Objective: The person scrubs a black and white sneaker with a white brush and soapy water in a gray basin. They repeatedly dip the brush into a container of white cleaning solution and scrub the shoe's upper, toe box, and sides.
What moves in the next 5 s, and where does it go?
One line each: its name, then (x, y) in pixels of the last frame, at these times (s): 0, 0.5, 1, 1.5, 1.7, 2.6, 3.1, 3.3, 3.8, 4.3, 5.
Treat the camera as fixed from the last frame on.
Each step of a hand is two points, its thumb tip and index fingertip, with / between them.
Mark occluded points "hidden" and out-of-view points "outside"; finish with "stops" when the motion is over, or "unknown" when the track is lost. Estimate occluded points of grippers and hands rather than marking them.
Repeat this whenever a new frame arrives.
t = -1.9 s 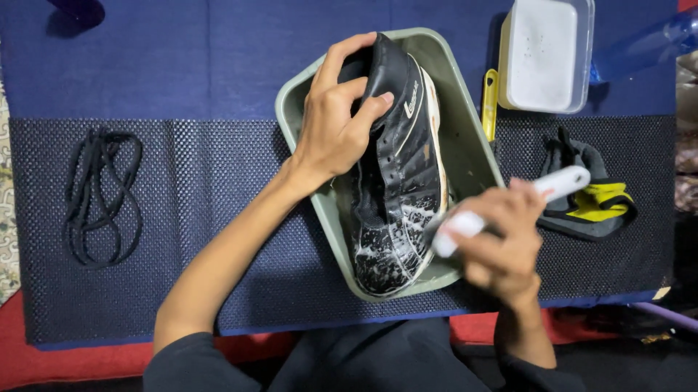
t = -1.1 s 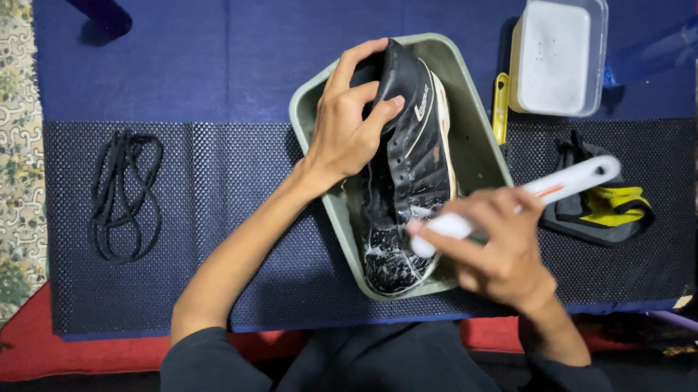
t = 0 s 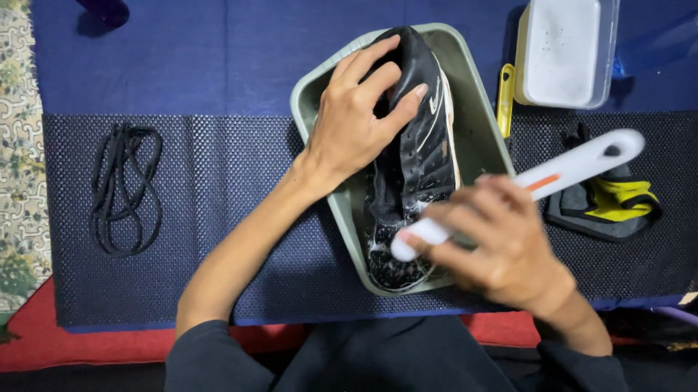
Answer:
black and white sneaker: (414, 159) (420, 166) (424, 173) (420, 165) (420, 162) (417, 160) (417, 159) (417, 159) (423, 158) (426, 161) (421, 171)
white scrub brush: (517, 189) (521, 190) (510, 167) (503, 178) (502, 175) (520, 266) (523, 256) (518, 258) (554, 237) (551, 235) (525, 266)
left hand: (420, 93)/(397, 89) (473, 93)/(451, 84) (485, 99)/(470, 99) (504, 127)/(462, 94) (471, 131)/(456, 81) (460, 129)/(421, 77) (450, 119)/(411, 77) (450, 119)/(408, 79) (480, 198)/(415, 174) (468, 167)/(436, 173) (420, 170)/(395, 183)
right hand: (426, 227)/(421, 228) (434, 236)/(401, 230) (408, 228)/(393, 229) (391, 247)/(402, 243) (405, 243)/(398, 246) (424, 303)/(439, 315) (438, 296)/(442, 315) (438, 297)/(435, 307) (530, 272)/(531, 274) (524, 277)/(527, 275) (475, 316)/(458, 331)

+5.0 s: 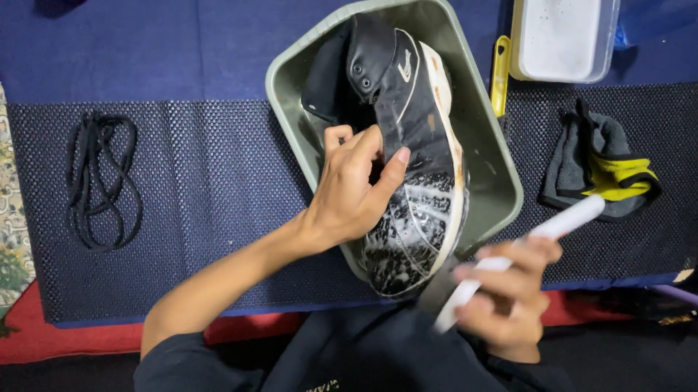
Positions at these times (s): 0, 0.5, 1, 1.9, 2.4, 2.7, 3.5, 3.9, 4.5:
black and white sneaker: (404, 158) (399, 153) (400, 154) (400, 154) (400, 151) (400, 153) (393, 151) stops
white scrub brush: (513, 255) (526, 215) (528, 202) (524, 202) (519, 206) (535, 183) (495, 167) (496, 128) (490, 126)
left hand: (402, 156)/(377, 172) (392, 156)/(369, 173) (390, 157)/(374, 171) (393, 159)/(373, 177) (398, 159)/(375, 176) (401, 159)/(376, 176) (384, 150)/(361, 179) (383, 147)/(365, 178) (364, 151)/(353, 177)
right hand: (461, 308)/(445, 323) (460, 266)/(441, 283) (470, 247)/(459, 251) (458, 267)/(439, 262) (463, 260)/(447, 249) (456, 234)/(439, 236) (414, 229)/(390, 219) (412, 182)/(379, 189) (403, 187)/(366, 195)

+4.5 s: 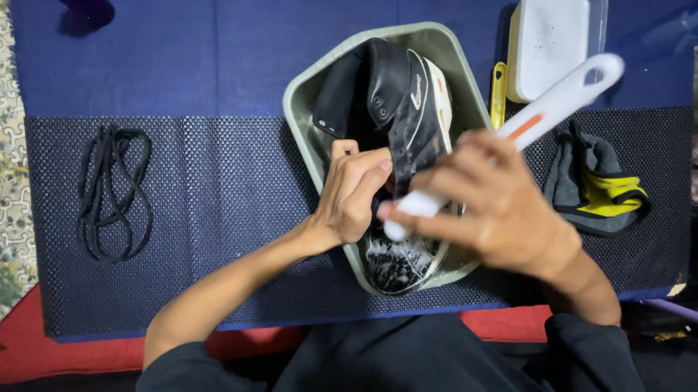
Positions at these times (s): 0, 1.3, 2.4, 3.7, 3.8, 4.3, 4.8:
white scrub brush: (504, 142) (499, 180) (506, 188) (528, 212) (532, 210) (537, 185) (529, 199)
left hand: (382, 163)/(370, 187) (389, 161)/(373, 189) (396, 161)/(374, 190) (397, 163)/(383, 189) stops
right hand: (420, 197)/(386, 203) (409, 239)/(421, 231) (450, 252)/(423, 246) (469, 276)/(450, 276) (485, 276)/(459, 265) (499, 264)/(465, 239) (485, 254)/(454, 236)

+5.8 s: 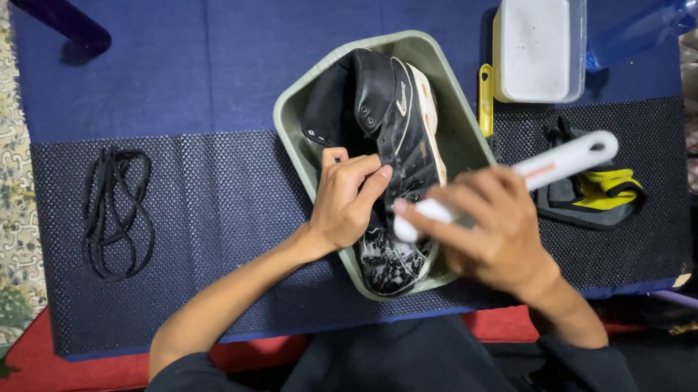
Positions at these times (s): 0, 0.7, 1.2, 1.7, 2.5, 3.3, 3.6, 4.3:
white scrub brush: (506, 182) (507, 179) (507, 227) (513, 215) (522, 192) (507, 209) (509, 181) (512, 185)
right hand: (437, 227)/(396, 206) (439, 285)/(398, 228) (428, 295)/(443, 269) (450, 282)/(447, 275) (473, 246)/(450, 235) (451, 256)/(427, 254) (430, 224)/(407, 216) (440, 257)/(436, 246)

